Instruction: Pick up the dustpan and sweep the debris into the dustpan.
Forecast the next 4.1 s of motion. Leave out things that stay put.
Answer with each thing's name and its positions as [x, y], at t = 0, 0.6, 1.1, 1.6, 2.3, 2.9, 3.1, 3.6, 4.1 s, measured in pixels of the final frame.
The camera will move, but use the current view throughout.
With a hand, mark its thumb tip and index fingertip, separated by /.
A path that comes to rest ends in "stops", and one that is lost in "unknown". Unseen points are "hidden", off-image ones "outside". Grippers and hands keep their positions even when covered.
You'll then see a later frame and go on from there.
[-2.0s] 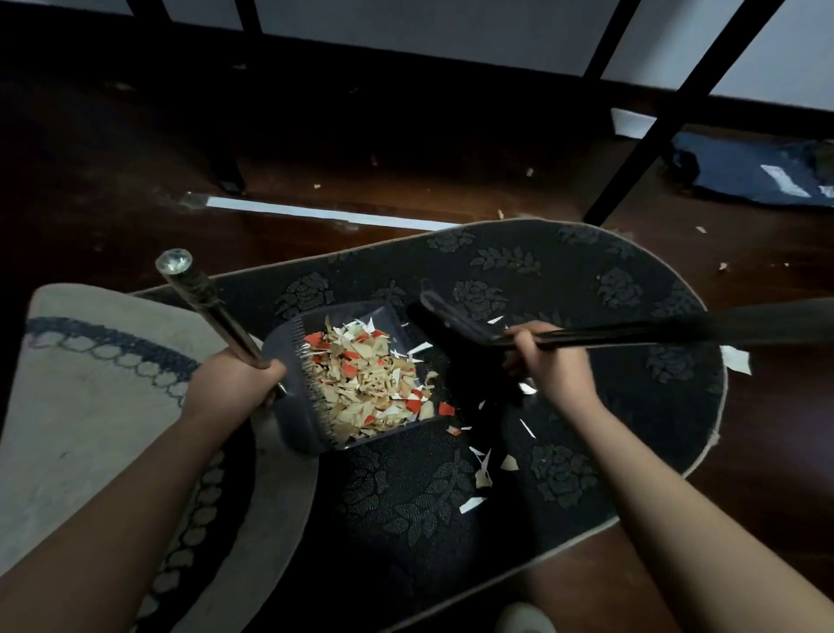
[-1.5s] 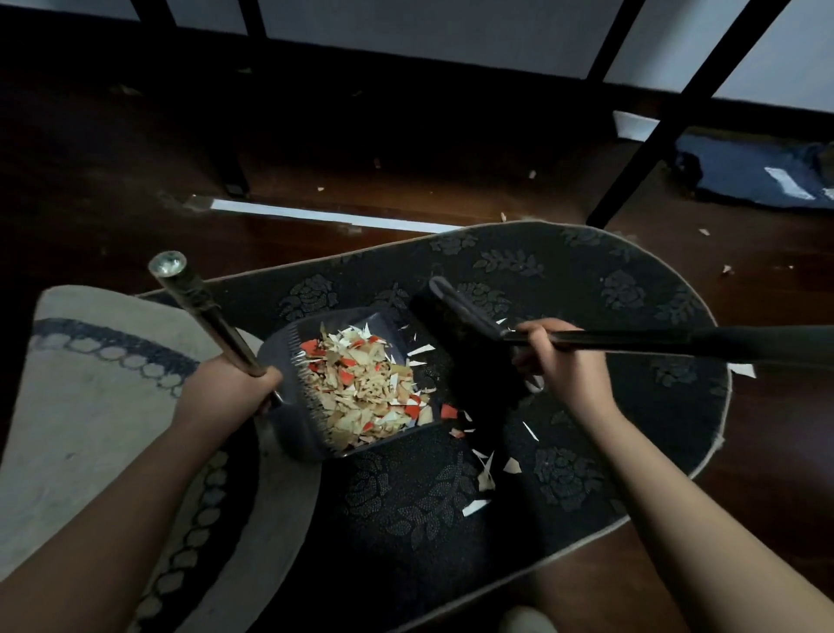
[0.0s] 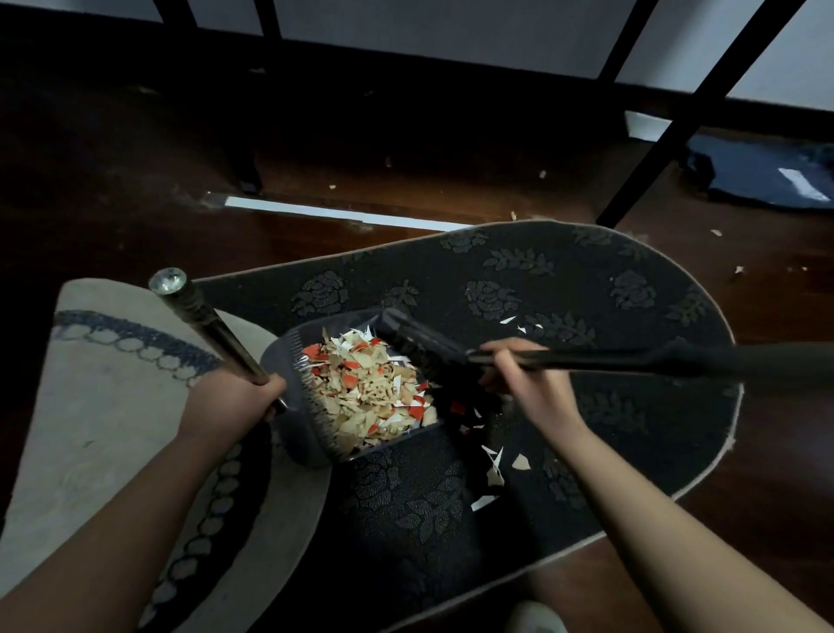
dark long-handled broom: [495, 358] [506, 351] [503, 353] [500, 356] [495, 351] [495, 364] [512, 355] [494, 371] [485, 358]
right hand: [492, 353]/[475, 355] [505, 342]/[487, 345] [499, 345]/[480, 349] [478, 347]/[467, 353] [498, 341]/[479, 346] [480, 356]/[466, 362] [526, 348]/[503, 349] [480, 361]/[465, 369] [485, 347]/[467, 352]

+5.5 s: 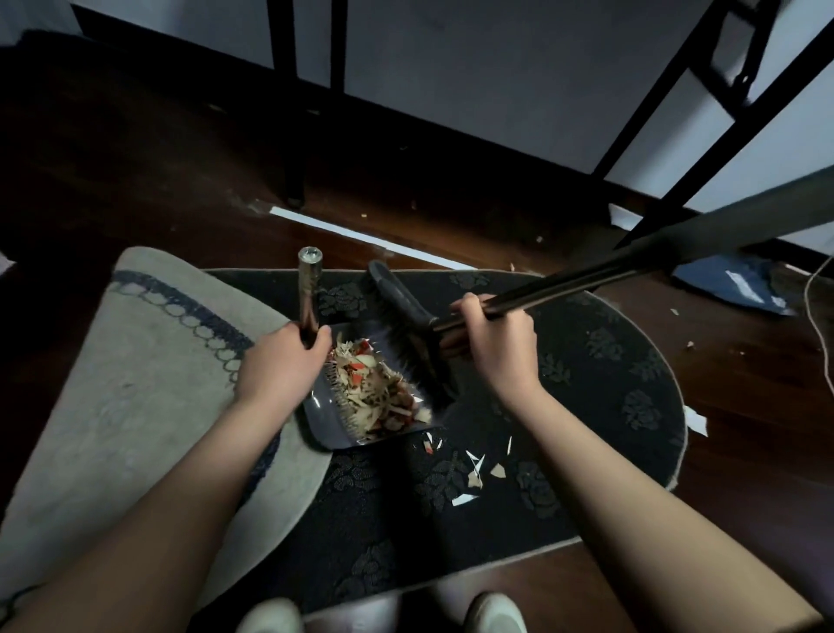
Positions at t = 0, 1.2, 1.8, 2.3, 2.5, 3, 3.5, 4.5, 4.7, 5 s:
grey dustpan with metal handle: [349, 384] [338, 475] [343, 485] [336, 488] [337, 488] [333, 486] [335, 488] [334, 495] stops
dark long-handled broom: [476, 311] [607, 466] [553, 456] [528, 476] [537, 466] [528, 478] [525, 482] [519, 468] [526, 474] [489, 483]
beige, red and white scraps: [374, 392] [338, 467] stops
left hand: [326, 318]/[314, 351] [301, 423]/[284, 451] [307, 432]/[292, 453] [294, 439]/[275, 477] [296, 436]/[276, 474] [293, 439]/[274, 474] [294, 440]/[277, 472] [292, 445]/[277, 488] [288, 453]/[267, 496] [290, 456]/[269, 483]
right hand: [460, 295]/[451, 319] [618, 458]/[597, 482] [556, 448]/[537, 460] [526, 463]/[513, 476] [545, 451]/[529, 463] [525, 465]/[512, 479] [528, 471]/[516, 485] [511, 454]/[492, 462] [525, 461]/[508, 474] [483, 470]/[467, 483]

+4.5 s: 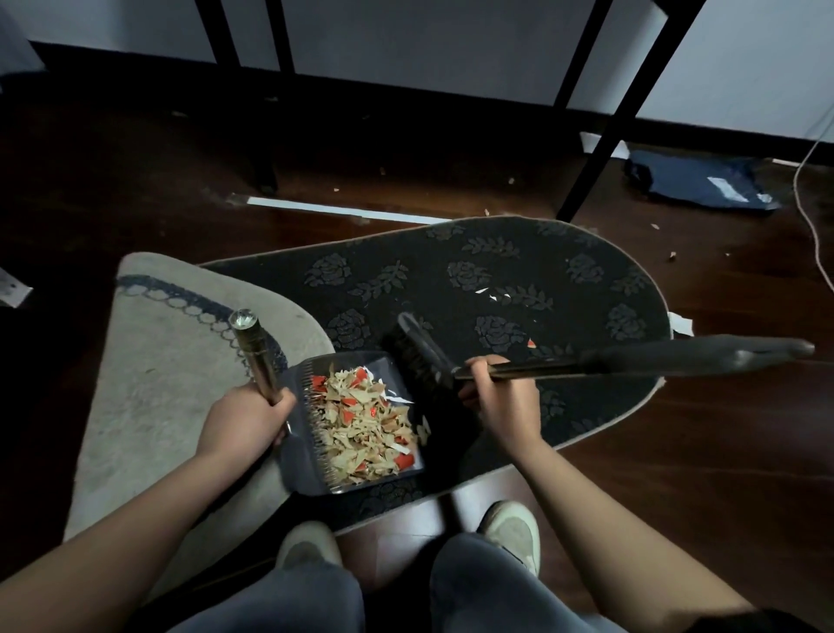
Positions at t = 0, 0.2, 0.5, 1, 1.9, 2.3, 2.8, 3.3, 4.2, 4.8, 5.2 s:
grey dustpan with metal handle: [330, 419] [328, 424] [328, 424] [326, 426] [292, 455] [287, 457] [284, 458] [286, 459] [352, 386] [481, 379] [458, 395]
dark long-handled broom: [485, 372] [497, 379] [464, 391] [460, 402] [476, 408] [435, 418] [416, 434] [462, 401] [524, 321] [671, 305] [686, 348]
beige, red and white scraps: [362, 428] [362, 428] [362, 428] [362, 428] [362, 428] [362, 428] [362, 428] [362, 428] [387, 392] [510, 372] [480, 398]
left hand: [286, 384]/[279, 419] [283, 389]/[273, 426] [286, 392]/[273, 416] [285, 394]/[272, 419] [255, 424]/[233, 447] [247, 429]/[226, 453] [244, 427]/[226, 453] [247, 428]/[225, 453] [303, 357]/[297, 385] [429, 354]/[430, 384] [408, 371]/[403, 399]
right hand: [474, 360]/[463, 373] [492, 368]/[483, 384] [455, 380]/[446, 396] [451, 393]/[446, 410] [473, 398]/[473, 421] [434, 404]/[427, 416] [415, 426]/[407, 437] [459, 390]/[452, 411] [514, 304]/[499, 336] [670, 288]/[642, 305] [675, 329]/[649, 358]

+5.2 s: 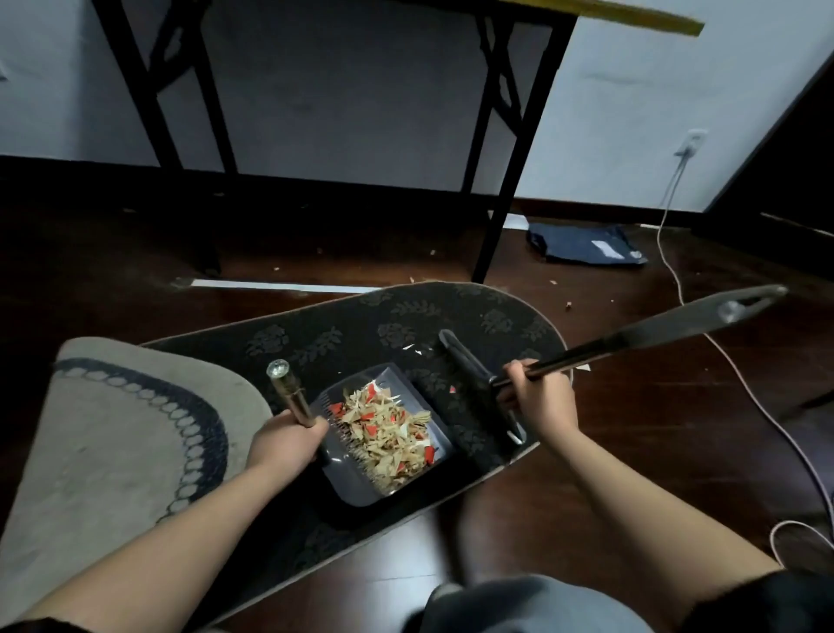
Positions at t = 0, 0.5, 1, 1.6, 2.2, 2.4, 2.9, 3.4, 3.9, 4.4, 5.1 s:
grey dustpan with metal handle: [362, 432] [252, 479] [211, 520] [205, 526] [236, 491] [261, 479] [279, 460] [281, 463] [279, 457] [278, 401] [280, 399]
dark long-handled broom: [521, 375] [410, 399] [390, 468] [384, 466] [397, 421] [394, 396] [399, 396] [412, 390] [405, 375] [380, 344] [388, 352]
beige, red and white scraps: [384, 435] [280, 489] [243, 528] [243, 528] [261, 495] [282, 482] [297, 456] [297, 456] [297, 456] [296, 395] [298, 394]
left hand: [319, 416]/[316, 440] [206, 444]/[189, 471] [181, 487]/[152, 507] [174, 491]/[147, 511] [199, 467]/[187, 488] [227, 450]/[214, 469] [239, 440]/[225, 464] [238, 445]/[228, 466] [232, 437]/[223, 462] [244, 376]/[236, 394] [244, 383]/[234, 399]
right hand: [510, 362]/[501, 386] [401, 389]/[403, 412] [393, 461]/[395, 476] [377, 456]/[366, 482] [394, 414]/[396, 436] [387, 385]/[394, 397] [389, 400]/[391, 413] [404, 388]/[399, 397] [401, 372]/[391, 377] [373, 339]/[373, 353] [380, 352]/[374, 359]

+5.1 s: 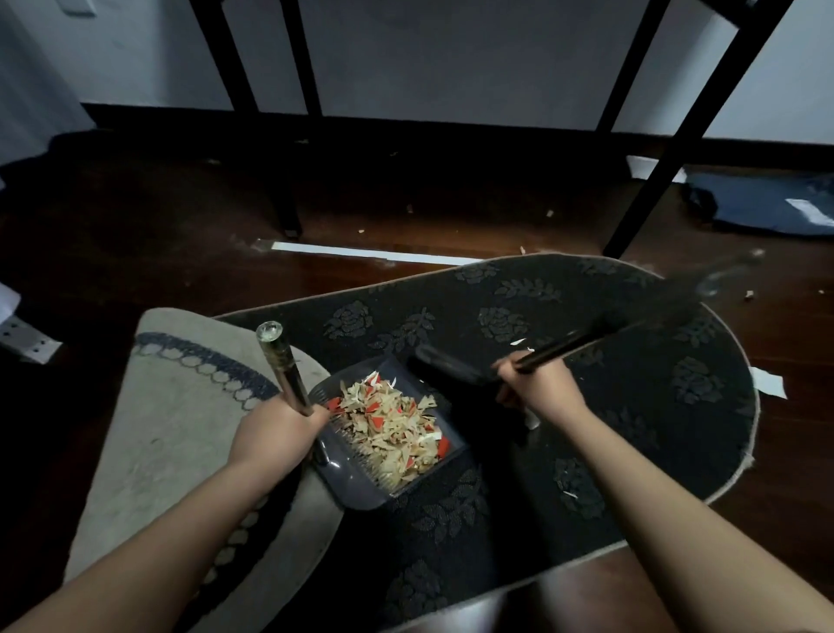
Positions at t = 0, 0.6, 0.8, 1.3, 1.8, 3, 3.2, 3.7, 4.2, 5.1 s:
grey dustpan with metal handle: [362, 427] [358, 429] [358, 429] [358, 433] [378, 432] [357, 446] [358, 447] [420, 421] [474, 378] [466, 380]
dark long-handled broom: [511, 371] [502, 381] [493, 383] [516, 380] [600, 358] [499, 389] [496, 390] [638, 347] [659, 356] [607, 368]
beige, red and white scraps: [387, 429] [387, 429] [387, 429] [387, 429] [387, 429] [387, 429] [387, 429] [452, 426] [496, 385] [483, 387]
left hand: [318, 400]/[305, 424] [314, 403]/[305, 423] [314, 404]/[303, 426] [316, 408]/[305, 429] [324, 403]/[312, 430] [310, 424]/[297, 449] [309, 425]/[296, 458] [374, 393]/[364, 428] [438, 340]/[423, 353] [432, 349]/[421, 366]
right hand: [500, 370]/[490, 379] [492, 380]/[481, 384] [498, 375]/[481, 379] [526, 372]/[507, 374] [592, 346]/[577, 356] [486, 385]/[477, 391] [490, 386]/[478, 390] [630, 334]/[617, 345] [660, 345]/[647, 353] [604, 364]/[587, 365]

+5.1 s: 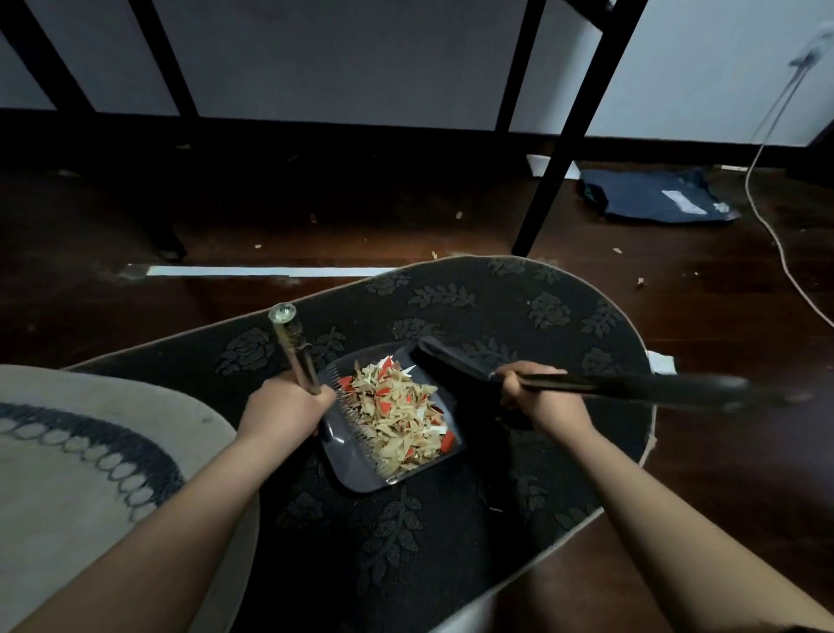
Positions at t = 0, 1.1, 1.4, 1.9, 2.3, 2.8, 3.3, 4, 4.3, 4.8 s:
grey dustpan with metal handle: [370, 412] [367, 413] [368, 414] [367, 414] [367, 414] [375, 474] [378, 489] [372, 491] stops
dark long-handled broom: [513, 380] [504, 392] [523, 372] [523, 377] [507, 388] [565, 421] [553, 451] [556, 443] [514, 464] [541, 455]
beige, red and white scraps: [395, 415] [395, 415] [395, 415] [395, 415] [395, 415] [404, 478] [402, 497] stops
left hand: [328, 383]/[318, 403] [327, 385]/[319, 404] [327, 385]/[320, 406] [327, 386]/[316, 402] [328, 387]/[317, 403] [329, 434]/[318, 452] [330, 446]/[319, 467] stops
right hand: [510, 376]/[495, 378] [495, 385]/[483, 387] [522, 364]/[505, 365] [519, 369]/[507, 367] [506, 382]/[492, 382] [557, 409]/[546, 411] [545, 444]/[528, 445] [542, 433]/[528, 433] [506, 455]/[494, 463] [542, 447]/[523, 450]

